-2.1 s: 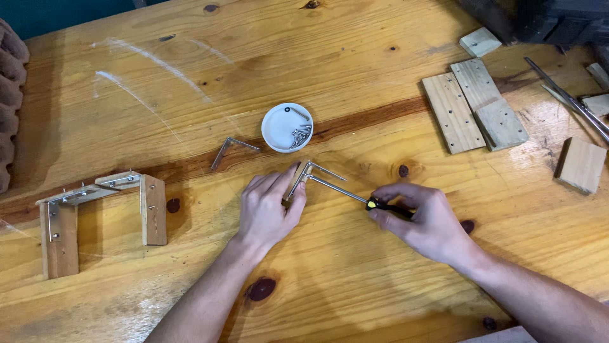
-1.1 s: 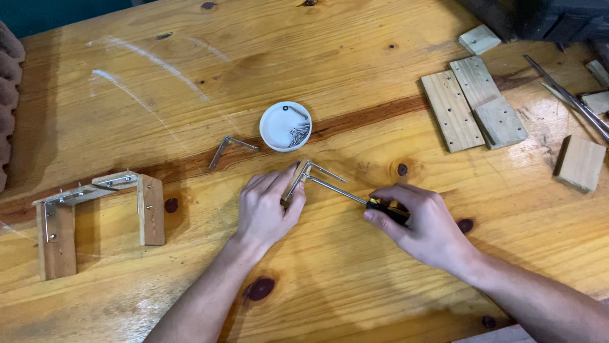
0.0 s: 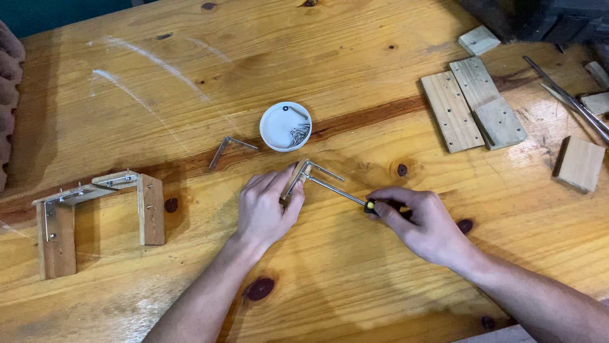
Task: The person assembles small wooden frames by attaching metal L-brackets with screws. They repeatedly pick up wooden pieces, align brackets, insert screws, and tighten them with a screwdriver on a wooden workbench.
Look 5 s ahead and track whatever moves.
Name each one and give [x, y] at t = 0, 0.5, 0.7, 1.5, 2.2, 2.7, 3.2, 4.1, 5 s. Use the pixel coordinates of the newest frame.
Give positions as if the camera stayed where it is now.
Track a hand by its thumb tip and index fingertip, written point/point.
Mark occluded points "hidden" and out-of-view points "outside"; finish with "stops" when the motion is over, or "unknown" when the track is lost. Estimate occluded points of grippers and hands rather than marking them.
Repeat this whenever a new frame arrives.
black and yellow screwdriver: [369, 206] [368, 207] [370, 208] [343, 220] [333, 220] [346, 223] [357, 221] [396, 181] [375, 210]
small drilled wooden block: [292, 180] [293, 179] [292, 181] [309, 200] [317, 196] [301, 189] [300, 183] [301, 181] [294, 174]
metal L-bracket: [309, 164] [310, 163] [310, 163] [326, 181] [332, 179] [315, 169] [316, 168] [313, 166] [305, 160]
small silver screw: [307, 176] [308, 175] [309, 175] hidden hidden hidden [339, 217] [339, 217] hidden
left hand: [301, 184]/[301, 166] [301, 183]/[303, 167] [303, 183]/[303, 166] [321, 205]/[319, 194] [324, 204]/[321, 189] [310, 193]/[306, 183] [308, 189]/[303, 180] [303, 183]/[303, 177] [294, 180]/[294, 165]
right hand: [380, 208]/[368, 201] [379, 213]/[368, 201] [376, 220]/[376, 204] [333, 198]/[349, 206] [338, 197]/[340, 206] [345, 201]/[348, 209] [349, 224]/[350, 219] [387, 192]/[392, 178] [332, 215]/[332, 215]

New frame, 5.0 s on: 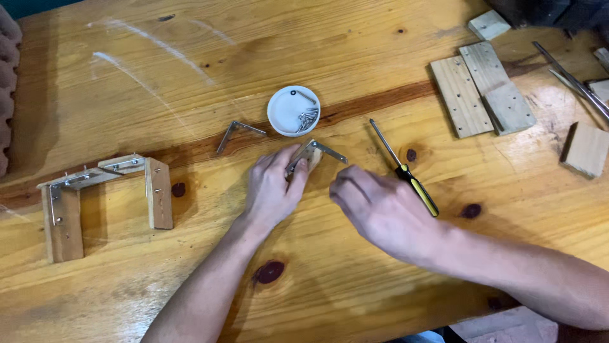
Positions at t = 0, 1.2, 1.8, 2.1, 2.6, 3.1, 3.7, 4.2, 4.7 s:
black and yellow screwdriver: [403, 171] [403, 171] [403, 171] [403, 171] [403, 171] [444, 160] [392, 181] [381, 187] [383, 198]
metal L-bracket: [315, 145] [321, 151] [335, 160] [322, 167] [314, 179] [313, 192] [321, 196] stops
left hand: [304, 165]/[304, 150] [304, 160]/[309, 149] [316, 161]/[309, 150] [312, 159]/[299, 157] [317, 162]/[309, 156] [314, 167]/[311, 166] [318, 164]/[307, 185] [319, 165]/[310, 181] [317, 166]/[313, 175]
right hand: [344, 198]/[344, 199] [327, 154]/[322, 145] [339, 156]/[330, 150] [330, 164]/[322, 160] [329, 175]/[339, 180] [397, 197]/[405, 169] [400, 200]/[374, 190] [395, 196]/[376, 191] [389, 198]/[375, 183]

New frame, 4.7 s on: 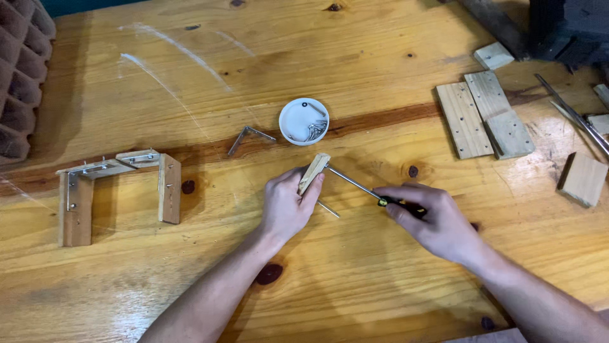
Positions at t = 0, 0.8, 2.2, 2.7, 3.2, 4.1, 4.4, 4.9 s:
black and yellow screwdriver: [383, 201] [376, 202] [399, 192] [389, 193] [379, 195] stops

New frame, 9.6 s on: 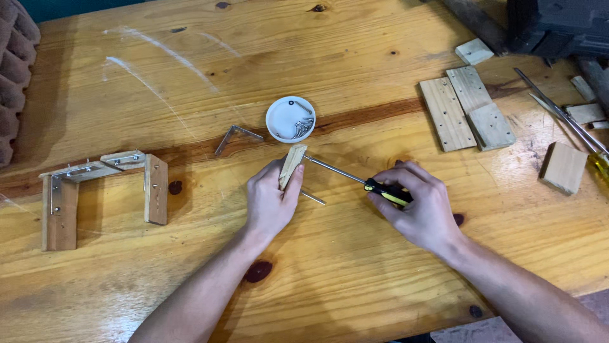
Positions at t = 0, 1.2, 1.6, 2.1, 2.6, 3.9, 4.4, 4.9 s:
black and yellow screwdriver: [370, 185] [375, 171] stops
small drilled wooden block: [292, 166] [310, 181] [296, 168] [268, 153] [283, 159] [395, 147] [461, 129] [459, 128]
metal L-bracket: [306, 193] [317, 209] [310, 199] [294, 180] [295, 194] [288, 179] stops
small silver screw: [307, 157] hidden [310, 164] [304, 141] hidden hidden hidden hidden
left hand: [302, 166]/[294, 179] [315, 185]/[319, 167] [305, 172]/[305, 161] [280, 152]/[277, 167] [293, 164]/[293, 158] [378, 150]/[368, 127] [433, 126]/[439, 117] [430, 126]/[430, 121]
right hand: [372, 197]/[373, 182] [328, 180]/[329, 173] [310, 165]/[311, 166] [309, 149]/[311, 147] [302, 129]/[296, 130] [410, 165]/[412, 140] [464, 153]/[473, 139] [461, 156]/[466, 144]

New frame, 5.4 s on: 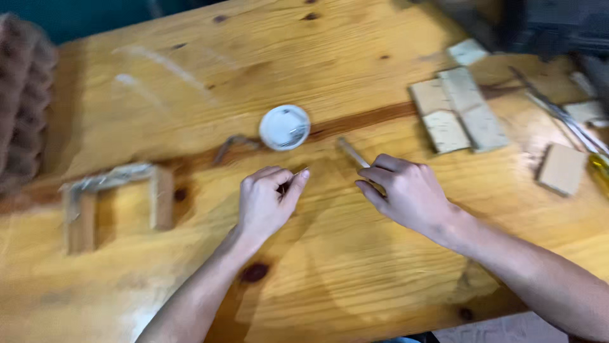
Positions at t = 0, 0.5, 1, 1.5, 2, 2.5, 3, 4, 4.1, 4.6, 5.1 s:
metal L-bracket: [290, 181] [290, 181] [283, 176] [240, 134] [240, 133] [239, 132] [239, 132] [239, 132] [239, 132] [239, 132] hidden
wooden corner assembly with bracket: [155, 183] [155, 183] [155, 183] [155, 183] [155, 183] [155, 183] [155, 183] [155, 183] [155, 183] [162, 175] [217, 178]
left hand: [308, 173]/[295, 193] [261, 226]/[253, 228] [284, 208]/[280, 199] [227, 161]/[219, 152] [229, 158]/[225, 160] [234, 157]/[223, 148] [308, 223]/[300, 202] [168, 221]/[149, 213] [176, 221]/[158, 213] [171, 220]/[168, 216] [185, 220]/[183, 214]
right hand: [364, 185]/[362, 179] [308, 203]/[305, 200] [319, 177]/[317, 177] [269, 155]/[272, 156] [270, 148]/[271, 147] [275, 167]/[276, 164] [340, 199]/[341, 195] [210, 197]/[204, 193] [195, 182]/[186, 177] [186, 171]/[176, 168] [237, 182]/[235, 176]

